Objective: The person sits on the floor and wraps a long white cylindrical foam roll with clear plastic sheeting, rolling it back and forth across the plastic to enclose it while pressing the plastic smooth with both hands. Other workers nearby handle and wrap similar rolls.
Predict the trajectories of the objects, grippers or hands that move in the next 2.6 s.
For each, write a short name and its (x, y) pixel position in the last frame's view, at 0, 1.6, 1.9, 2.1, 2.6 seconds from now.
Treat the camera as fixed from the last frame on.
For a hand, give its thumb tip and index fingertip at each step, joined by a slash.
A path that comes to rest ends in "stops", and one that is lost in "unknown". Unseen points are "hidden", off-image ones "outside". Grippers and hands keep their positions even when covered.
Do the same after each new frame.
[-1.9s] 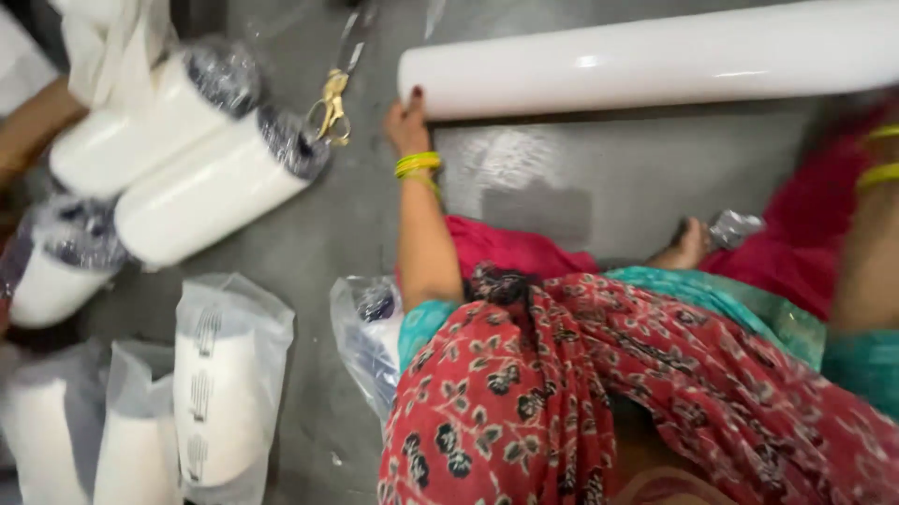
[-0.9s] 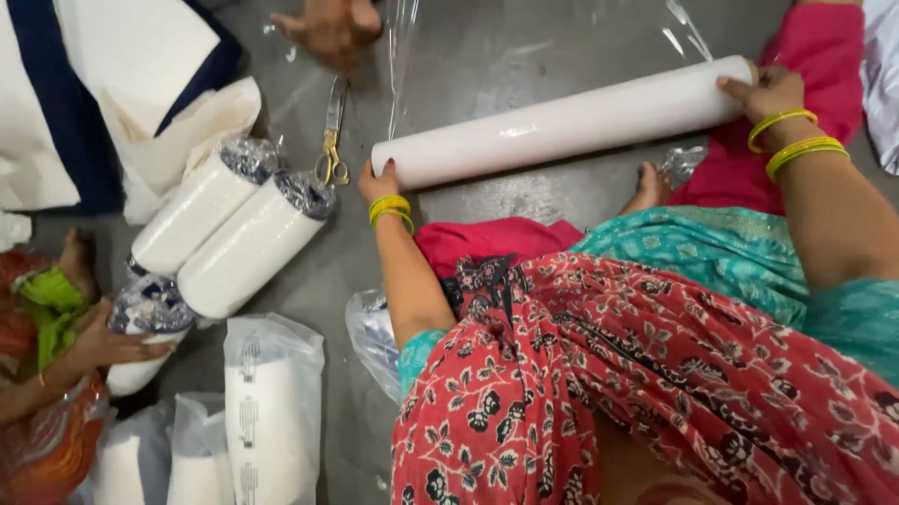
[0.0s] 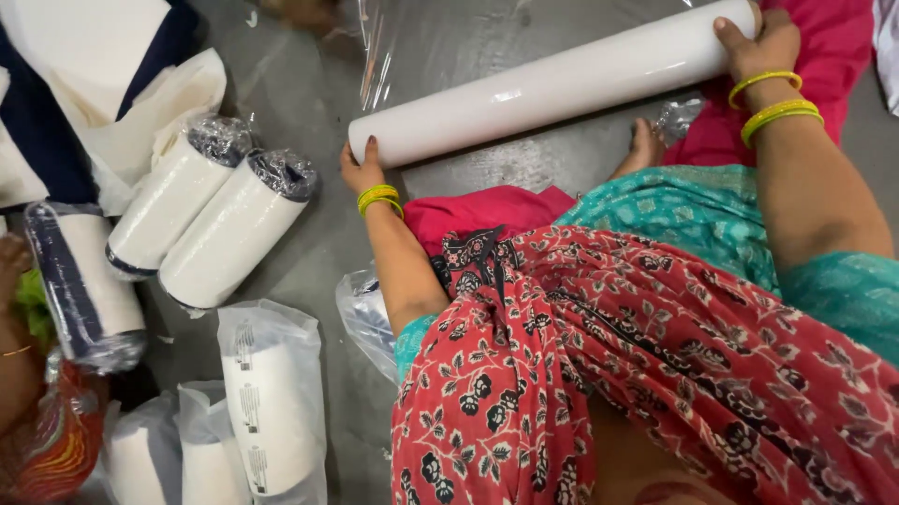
long white roll of plastic film: (555, 81) (555, 100) stops
left hand: (371, 138)/(354, 136) (371, 147)/(357, 146) stops

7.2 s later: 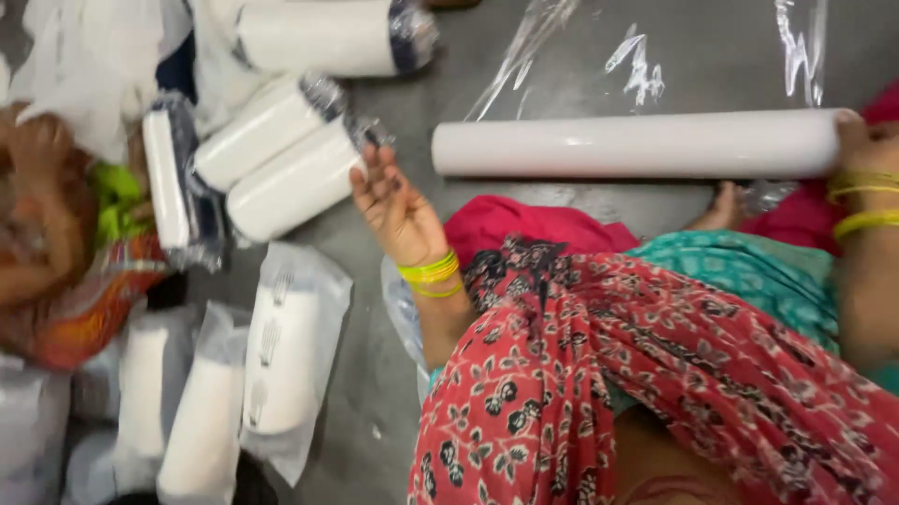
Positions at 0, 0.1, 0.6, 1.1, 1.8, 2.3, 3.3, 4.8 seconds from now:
long white roll of plastic film: hidden (641, 148) (636, 166) (633, 160) (626, 152) (619, 158) (628, 156) (631, 153)
left hand: (400, 184)/(357, 167) (400, 184)/(362, 169) (421, 138)/(417, 147) (450, 145)/(447, 160) (439, 145)/(428, 156) (440, 148)/(431, 154) (442, 146)/(432, 151) (443, 141)/(433, 144)

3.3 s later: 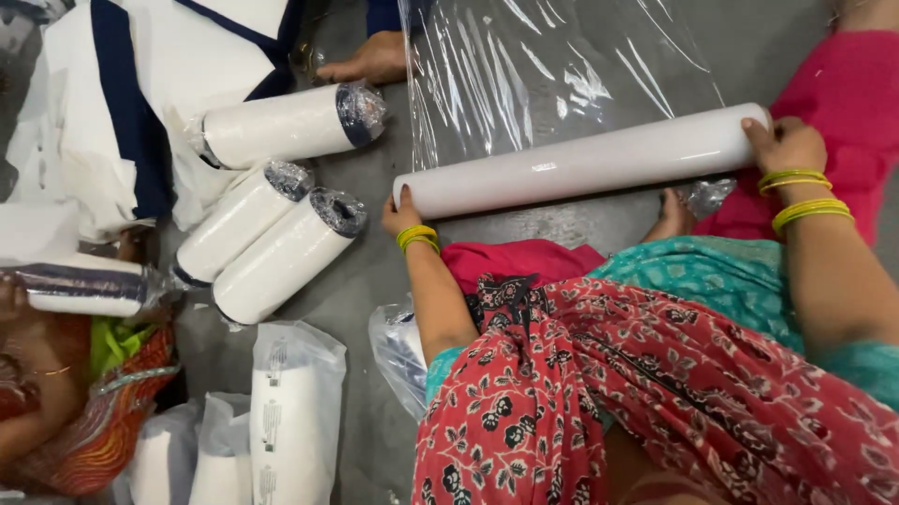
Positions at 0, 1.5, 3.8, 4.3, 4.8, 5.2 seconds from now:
long white roll of plastic film: (580, 161) (582, 159) hidden (587, 137) (598, 133) (578, 151)
left hand: (405, 185)/(397, 191) (405, 180)/(396, 184) (410, 218)/(383, 192) (395, 173)/(398, 173) (398, 152)/(388, 163) (381, 169)/(369, 171)

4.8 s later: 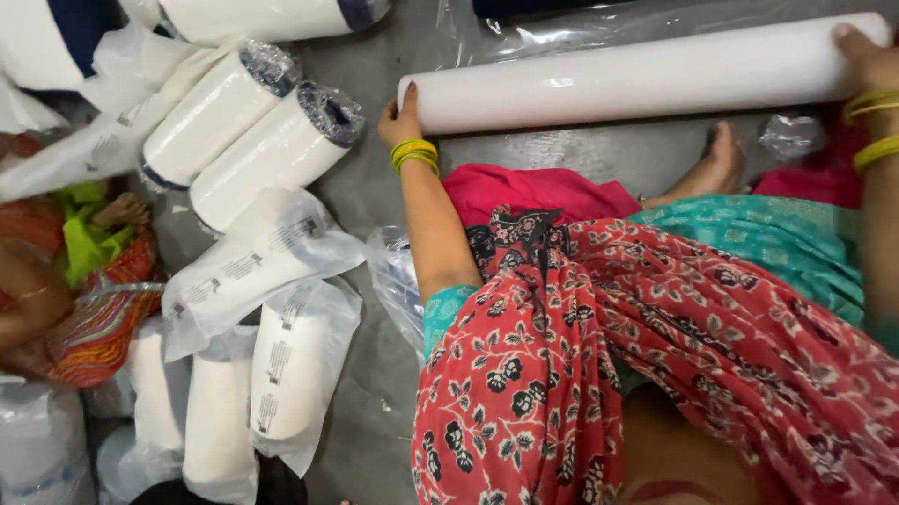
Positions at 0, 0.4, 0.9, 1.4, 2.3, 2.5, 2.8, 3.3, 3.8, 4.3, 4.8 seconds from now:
long white roll of plastic film: (642, 76) (618, 96) (613, 106) (633, 78) (633, 78) (633, 78) outside outside outside (657, 73) (643, 131)
left hand: (413, 86)/(402, 99) (394, 105)/(380, 106) (396, 112)/(375, 116) (520, 202)/(564, 136) (608, 217)/(603, 187) (621, 204)/(615, 171) (593, 64)/(555, 15) (595, 30)/outside (598, 16)/outside (570, 158)/(537, 93) (580, 208)/(546, 119)

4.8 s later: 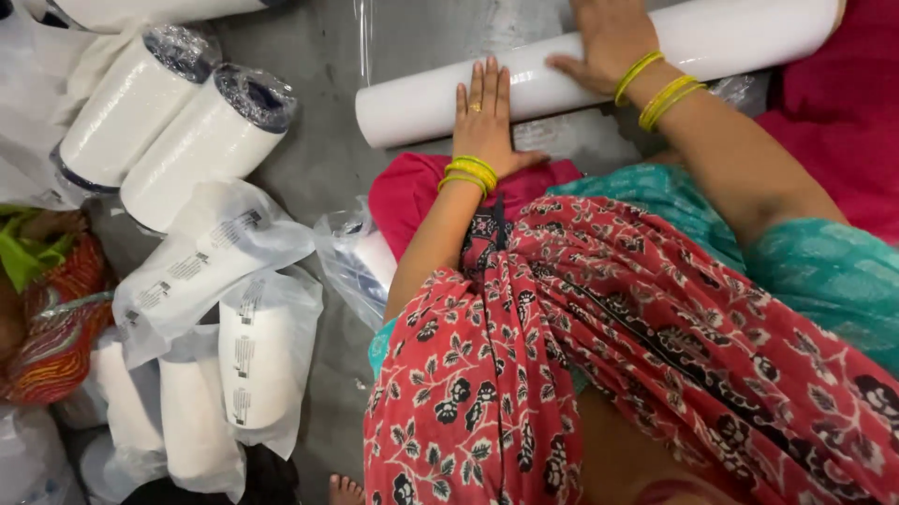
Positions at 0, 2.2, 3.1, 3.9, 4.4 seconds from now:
long white roll of plastic film: (597, 66) outside (613, 52) (595, 75) (605, 67)
left hand: (545, 158)/(497, 66) (537, 25)/outside (552, 108)/(507, 39) (543, 74)/(502, 30) (549, 78)/(510, 27)

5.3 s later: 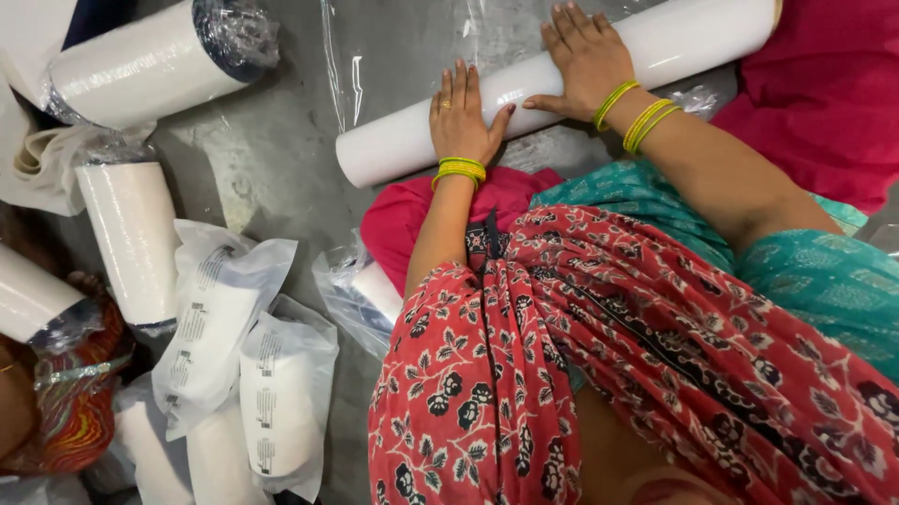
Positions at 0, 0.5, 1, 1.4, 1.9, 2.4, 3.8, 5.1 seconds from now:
long white roll of plastic film: (558, 84) (558, 86) (559, 84) (520, 84) (529, 91) (554, 66) (565, 71) outside
left hand: (509, 107)/(469, 66) (509, 111)/(470, 69) (508, 110)/(468, 69) (497, 104)/(455, 68) (503, 114)/(460, 75) (513, 136)/(463, 78) (473, 109)/(409, 70) (493, 62)/outside
right hand: (527, 106)/(547, 23) (526, 109)/(552, 29) (526, 109)/(549, 31) (521, 98)/(543, 31) (517, 69)/outside (512, 75)/outside (527, 71)/outside outside

